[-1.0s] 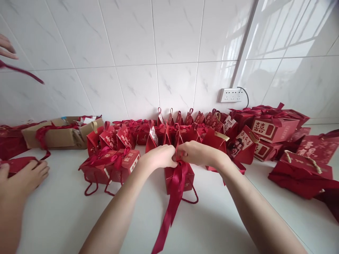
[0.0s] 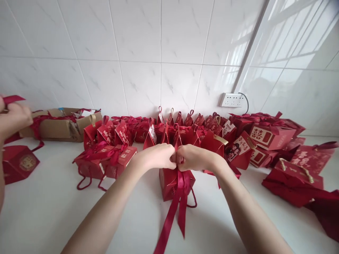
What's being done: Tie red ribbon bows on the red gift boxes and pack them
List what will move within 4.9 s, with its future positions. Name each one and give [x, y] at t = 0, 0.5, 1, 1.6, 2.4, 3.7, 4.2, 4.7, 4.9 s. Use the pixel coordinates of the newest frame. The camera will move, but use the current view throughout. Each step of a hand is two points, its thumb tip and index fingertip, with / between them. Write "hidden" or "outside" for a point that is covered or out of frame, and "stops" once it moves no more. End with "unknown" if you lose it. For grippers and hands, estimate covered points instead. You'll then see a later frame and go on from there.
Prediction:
small red gift box with cord handles: [177, 183] [177, 180] [174, 181] [169, 177] [169, 180] [169, 180] [168, 177] [168, 177] [171, 180]
red satin ribbon: [182, 176] [180, 175] [177, 174] [173, 170] [175, 169] [176, 167] [174, 163] [176, 160] [177, 159]
left hand: [170, 165]/[166, 166] [169, 166]/[167, 165] [168, 166]/[166, 165] [164, 163]/[163, 163] [166, 165]/[165, 164] [166, 160]/[163, 161] [161, 152]/[160, 154] [172, 143]/[174, 142] [172, 155]/[170, 154]
right hand: [185, 166]/[188, 161] [183, 166]/[180, 165] [183, 166]/[183, 166] [180, 162]/[178, 165] [177, 158]/[176, 168] [182, 158]/[185, 163] [183, 159]/[185, 164] [186, 161]/[190, 162] [187, 160]/[190, 164]

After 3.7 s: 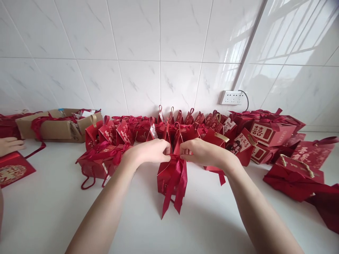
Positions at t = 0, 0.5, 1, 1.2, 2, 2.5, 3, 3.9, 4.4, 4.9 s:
small red gift box with cord handles: [172, 179] [171, 175] [170, 176] [174, 178] [172, 180] [170, 178] [170, 178] [171, 170] stops
red satin ribbon: [178, 165] [176, 162] [178, 159] [179, 158] [167, 154] [161, 152] [171, 140] [179, 138] [186, 150] [172, 159]
left hand: [169, 159]/[165, 159] [163, 151]/[162, 153] [174, 142]/[176, 141] [174, 154]/[172, 153] [161, 113]/[166, 128] [157, 110]/[165, 128] [165, 147]/[159, 151] [154, 161]/[154, 157] [155, 158]/[152, 154] [158, 160]/[153, 155]
right hand: [184, 157]/[187, 162] [185, 158]/[188, 163] [188, 160]/[192, 161] [189, 159]/[192, 162] [176, 165]/[187, 166] [178, 169]/[176, 166] [177, 158]/[180, 157] [184, 131]/[184, 133] [201, 112]/[200, 120] [183, 145]/[182, 151]

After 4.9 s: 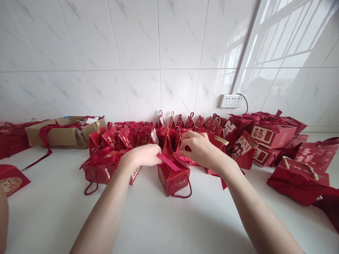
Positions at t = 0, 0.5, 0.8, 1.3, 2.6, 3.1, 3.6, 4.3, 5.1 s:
small red gift box with cord handles: [174, 174] [174, 174] [174, 174] [174, 175] [177, 175] [177, 175] [177, 176] [175, 180] [177, 192]
red satin ribbon: [173, 163] [173, 163] [171, 164] [172, 162] [173, 137] [184, 140] [186, 131] [179, 145] [175, 151]
left hand: [159, 164]/[154, 160] [158, 165]/[155, 162] [157, 167]/[155, 165] [159, 162]/[155, 164] [181, 138]/[178, 144] [185, 146]/[183, 149] [188, 143]/[184, 146] [182, 138]/[179, 142] [180, 140]/[176, 141]
right hand: [183, 149]/[182, 155] [183, 154]/[180, 160] [181, 150]/[180, 154] [185, 149]/[195, 155] [191, 144]/[206, 150] [193, 131]/[194, 135] [235, 121]/[219, 112] [184, 139]/[177, 141] [188, 149]/[189, 152]

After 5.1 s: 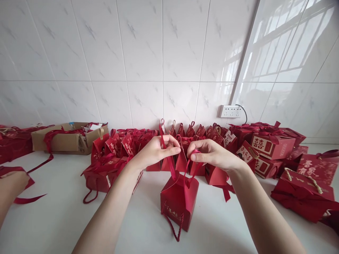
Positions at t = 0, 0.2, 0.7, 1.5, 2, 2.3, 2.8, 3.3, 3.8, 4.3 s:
small red gift box with cord handles: [179, 201] [179, 202] [179, 201] [174, 207] [172, 201] [170, 202] [170, 204] [169, 209] [167, 208] [164, 208]
red satin ribbon: [177, 159] [183, 156] [184, 142] [178, 140] [177, 137] [182, 133] [189, 136] [193, 139] [193, 141] [180, 144]
left hand: [182, 148]/[178, 150] [177, 148]/[176, 144] [176, 148]/[177, 145] [174, 132]/[174, 139] [168, 127]/[169, 132] [169, 127]/[170, 134] [182, 132]/[174, 139] [191, 142]/[195, 144] [193, 145]/[193, 147] [178, 135]/[181, 138]
right hand: [190, 158]/[192, 160] [194, 148]/[193, 151] [197, 137]/[194, 134] [186, 140]/[182, 140] [190, 138]/[186, 133] [191, 136]/[191, 127] [193, 139]/[193, 142] [191, 141]/[194, 142] [191, 140]/[192, 132] [183, 151]/[185, 156]

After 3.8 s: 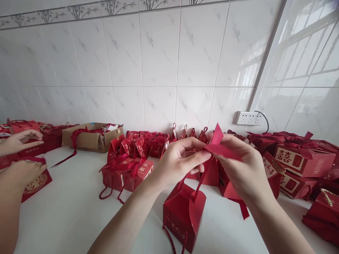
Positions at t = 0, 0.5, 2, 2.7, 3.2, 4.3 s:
small red gift box with cord handles: [184, 214] [181, 214] [175, 221] [184, 219] [184, 217] [186, 223]
red satin ribbon: [212, 148] [197, 150] [196, 159] [191, 149] [203, 145] [202, 156]
left hand: [212, 152]/[211, 155] [195, 141]/[198, 144] [199, 160]/[196, 163] [191, 144]/[193, 151] [202, 141]/[202, 149] [202, 143]/[203, 150]
right hand: [210, 147]/[211, 139] [201, 158]/[202, 163] [196, 163]/[193, 152] [198, 153]/[198, 152] [211, 148]/[213, 139] [222, 147]/[231, 139]

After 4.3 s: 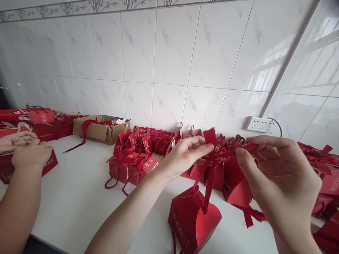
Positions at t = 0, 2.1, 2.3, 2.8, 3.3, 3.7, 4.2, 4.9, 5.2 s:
small red gift box with cord handles: [194, 221] [192, 211] [193, 216] [194, 252] [192, 252] [193, 253] [193, 252] outside outside
red satin ribbon: [213, 157] [200, 203] [200, 205] [196, 229] [193, 230] [194, 234] [193, 232] [192, 229] [186, 225]
left hand: [215, 144]/[214, 151] [172, 177]/[173, 176] [179, 177]/[183, 177] [177, 236]/[165, 244] [174, 240]/[160, 241] [169, 234]/[159, 238] [171, 237]/[158, 237] [172, 237]/[168, 228] [175, 231]/[168, 236]

